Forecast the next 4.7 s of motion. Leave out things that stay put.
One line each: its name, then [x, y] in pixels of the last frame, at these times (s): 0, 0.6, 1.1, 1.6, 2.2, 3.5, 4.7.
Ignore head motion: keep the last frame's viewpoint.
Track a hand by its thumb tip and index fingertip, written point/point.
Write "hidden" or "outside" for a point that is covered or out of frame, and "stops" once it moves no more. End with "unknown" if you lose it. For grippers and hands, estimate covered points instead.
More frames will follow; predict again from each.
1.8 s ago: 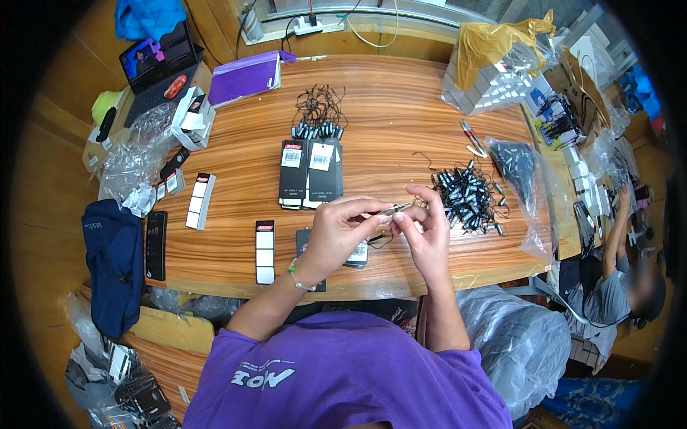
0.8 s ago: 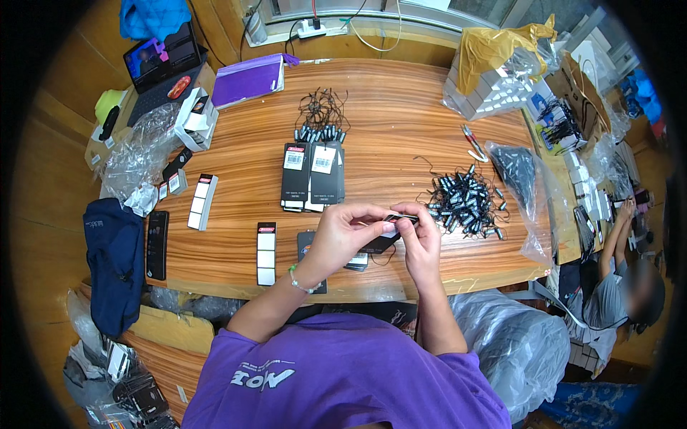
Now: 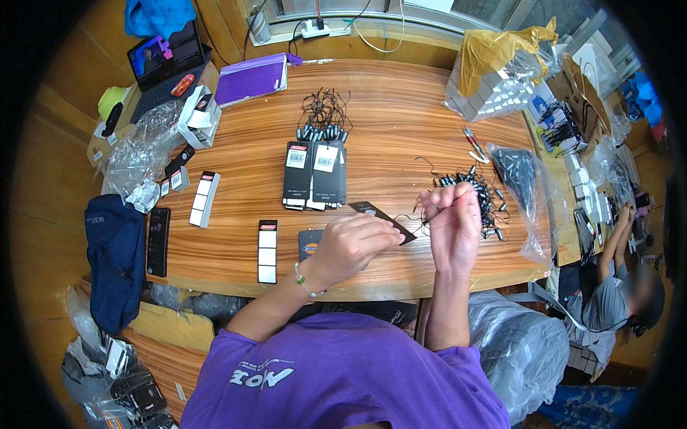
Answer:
black hang tag with barcode label: [383, 221] [437, 242] [438, 244] [403, 238] [399, 234] [381, 222] [378, 224]
black string with plastic seal: [423, 222] [446, 226] [455, 228] [406, 212] [398, 212] [399, 226] [390, 220]
narrow tag with white squares: [267, 252] [267, 252] [268, 245] [376, 216] stops
left hand: [387, 244]/[396, 238] [274, 246]/[269, 214] [267, 233]/[265, 220] [378, 216]/[378, 207] [375, 221]/[378, 215] [370, 216]/[372, 212] [370, 215]/[376, 205]
right hand: [468, 195]/[460, 195] [481, 208]/[480, 205] [467, 214]/[476, 196] [397, 217]/[405, 202] [395, 217]/[401, 197] [455, 199]/[453, 194] [396, 220]/[403, 206]

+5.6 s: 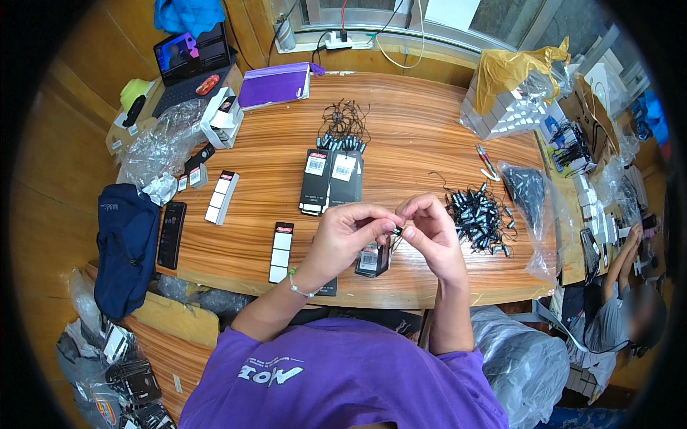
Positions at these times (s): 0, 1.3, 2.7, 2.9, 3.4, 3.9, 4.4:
black hang tag with barcode label: [380, 257] [387, 233] [344, 180] stops
black string with plastic seal: [397, 231] [423, 184] [353, 131] [351, 134] [351, 134] [351, 134] hidden
black hang tag with logo: [327, 285] [327, 285] [327, 285] [327, 285] [327, 285] [316, 262] [355, 268]
left hand: [389, 224]/[396, 220] [381, 227]/[384, 197] [323, 250]/[315, 217] [329, 273]/[321, 230] [330, 268]/[325, 233] [325, 259]/[322, 233] [344, 262]/[349, 243]
right hand: [402, 230]/[407, 212] [418, 187]/[396, 196] [344, 96]/[343, 105] [356, 101]/[359, 105] [375, 267]/[381, 246] [378, 258]/[382, 245] [366, 263]/[374, 254]

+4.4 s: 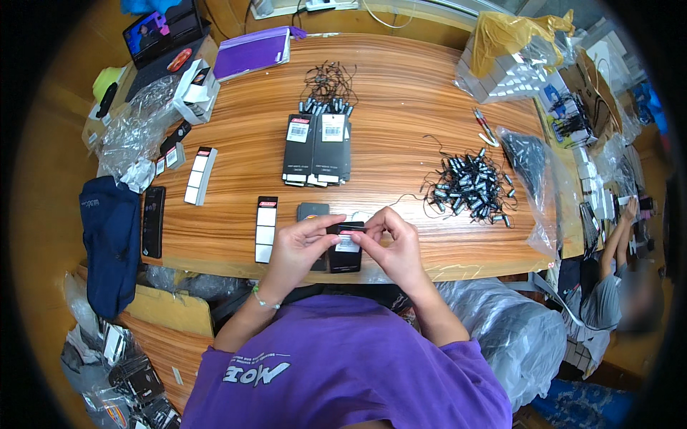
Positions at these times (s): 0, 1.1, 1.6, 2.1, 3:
black hang tag with logo: [346, 249] [367, 254] [414, 243] [401, 246] [375, 189]
small barcode tag: [348, 240] [367, 246] [416, 239] [404, 242] [375, 186]
black string with plastic seal: hidden [487, 185] [431, 203] [427, 202] [395, 197]
left hand: [335, 236]/[338, 215] [359, 238]/[365, 232] [411, 233]/[420, 229] [401, 235]/[408, 228] [366, 184]/[371, 172]
right hand: [358, 236]/[367, 225] [486, 188]/[487, 187] [430, 209]/[426, 205] [437, 199]/[426, 195] [400, 200]/[398, 205]

